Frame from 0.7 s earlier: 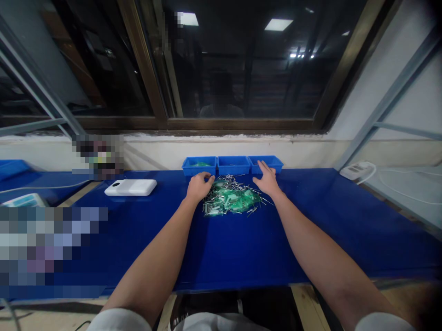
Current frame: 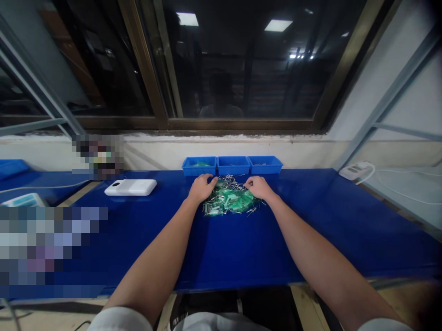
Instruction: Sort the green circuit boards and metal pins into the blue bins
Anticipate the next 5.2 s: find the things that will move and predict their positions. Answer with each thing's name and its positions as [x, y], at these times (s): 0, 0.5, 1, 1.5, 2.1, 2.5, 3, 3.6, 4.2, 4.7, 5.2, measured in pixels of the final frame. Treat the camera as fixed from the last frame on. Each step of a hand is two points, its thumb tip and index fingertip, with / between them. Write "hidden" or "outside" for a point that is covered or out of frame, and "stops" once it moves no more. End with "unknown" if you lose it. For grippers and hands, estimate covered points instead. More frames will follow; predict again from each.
left hand: [217, 178]/[214, 176] [216, 177]/[215, 175] [229, 181]/[230, 176] [234, 185]/[238, 181] [232, 182]/[233, 182] [232, 182]/[233, 178] [214, 177]/[214, 171] [214, 178]/[212, 172] [218, 176]/[216, 174] [223, 182]/[219, 178] [230, 184]/[231, 177]
right hand: [246, 185]/[246, 188] [247, 181]/[246, 185] [241, 176]/[241, 179] [234, 182]/[234, 176] [236, 181]/[236, 182] [237, 181]/[234, 182] [239, 176]/[236, 167] [233, 173]/[234, 164] [242, 176]/[244, 174] [239, 186]/[240, 187] [236, 178]/[237, 186]

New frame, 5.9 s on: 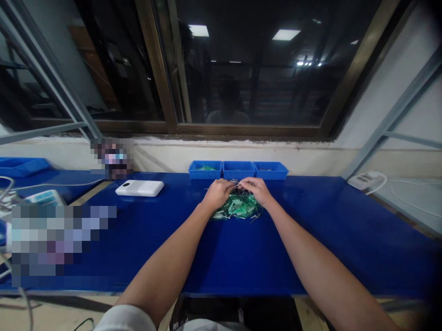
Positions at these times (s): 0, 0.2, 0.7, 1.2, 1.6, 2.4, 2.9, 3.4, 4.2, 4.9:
thin metal pin: [238, 183] [239, 184] [258, 174] hidden hidden hidden hidden hidden hidden hidden
thin metal pin: hidden hidden hidden hidden hidden hidden hidden [242, 184] [239, 184] [253, 179]
left hand: [235, 187]/[237, 188] [236, 187]/[237, 179] [212, 177]/[211, 180] [208, 177]/[208, 184] [213, 181]/[213, 177] [216, 180]/[217, 183] [228, 183]/[227, 181] [239, 187]/[240, 186] [233, 185]/[235, 189] [211, 181]/[216, 181]
right hand: [241, 183]/[238, 185] [245, 180]/[241, 184] [260, 178]/[259, 174] [260, 181]/[265, 164] [254, 190]/[252, 189] [252, 189]/[255, 193] [254, 177]/[254, 182] [245, 177]/[246, 182] [245, 186]/[242, 185] [259, 179]/[256, 179]

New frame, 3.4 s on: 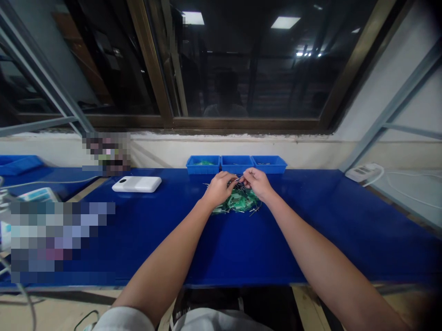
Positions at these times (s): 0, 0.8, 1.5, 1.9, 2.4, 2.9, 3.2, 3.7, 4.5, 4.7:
thin metal pin: [240, 178] [238, 178] [251, 173] [252, 172] [264, 161] hidden hidden hidden hidden hidden
left hand: [237, 182]/[238, 180] [231, 180]/[234, 184] [209, 176]/[214, 176] [207, 174]/[211, 175] [207, 175]/[207, 179] [208, 174]/[209, 175] [210, 176]/[212, 177] [215, 176]/[216, 175] [232, 180]/[234, 181] [231, 180]/[232, 183]
right hand: [243, 172]/[245, 177] [243, 180]/[240, 180] [257, 173]/[254, 173] [259, 172]/[256, 173] [268, 170]/[267, 163] [259, 176]/[257, 177] [247, 184]/[251, 187] [247, 176]/[247, 180] [240, 175]/[240, 179] [243, 174]/[239, 179]

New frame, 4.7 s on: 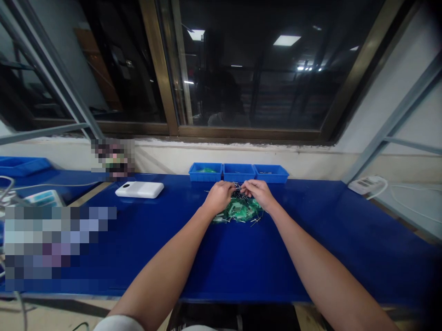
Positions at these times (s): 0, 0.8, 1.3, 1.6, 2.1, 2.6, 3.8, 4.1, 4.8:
thin metal pin: [238, 188] [253, 180] [261, 170] hidden hidden hidden hidden hidden hidden
thin metal pin: hidden hidden hidden hidden hidden hidden [239, 184] [238, 187] [248, 180]
left hand: [234, 188]/[234, 191] [212, 180]/[216, 180] [204, 181]/[207, 181] [205, 180]/[206, 182] [206, 182]/[208, 183] [213, 184]/[214, 185] [240, 192]/[239, 191] [235, 189]/[233, 190] [219, 179]/[221, 182]
right hand: [245, 183]/[241, 188] [257, 181]/[255, 181] [265, 183]/[262, 173] [262, 184]/[263, 172] [262, 184]/[265, 171] [254, 189]/[253, 190] [241, 184]/[241, 186] [241, 187]/[240, 187] [255, 182]/[252, 182]

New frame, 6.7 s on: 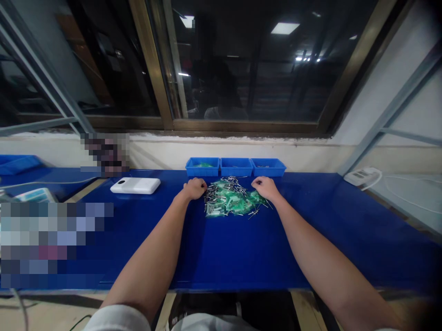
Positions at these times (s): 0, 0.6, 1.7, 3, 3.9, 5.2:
thin metal pin: hidden hidden [252, 174] hidden [261, 166] hidden
left hand: [205, 189]/[207, 190] [230, 185]/[233, 188] [208, 174]/[210, 169] [208, 181]/[211, 183] [205, 186]/[211, 187] [226, 185]/[231, 182]
right hand: [254, 185]/[251, 186] [239, 186]/[237, 184] [258, 168]/[251, 173] [270, 166]/[254, 175] [269, 167]/[265, 164] [236, 186]/[237, 190]

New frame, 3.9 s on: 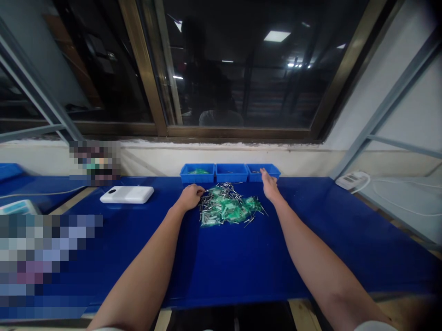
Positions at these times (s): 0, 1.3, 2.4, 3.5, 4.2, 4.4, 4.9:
thin metal pin: hidden [228, 194] [246, 184] hidden hidden hidden hidden
left hand: [200, 193]/[206, 194] [222, 193]/[226, 190] [200, 176]/[199, 186] [203, 197]/[205, 198] [207, 190]/[208, 192] [214, 190]/[216, 191] [228, 195]/[230, 194]
right hand: [264, 174]/[260, 170] [231, 194]/[232, 197] [248, 186]/[244, 183] [242, 192]/[242, 194] [242, 188]/[241, 190] [235, 190]/[234, 187] [233, 191]/[232, 197]

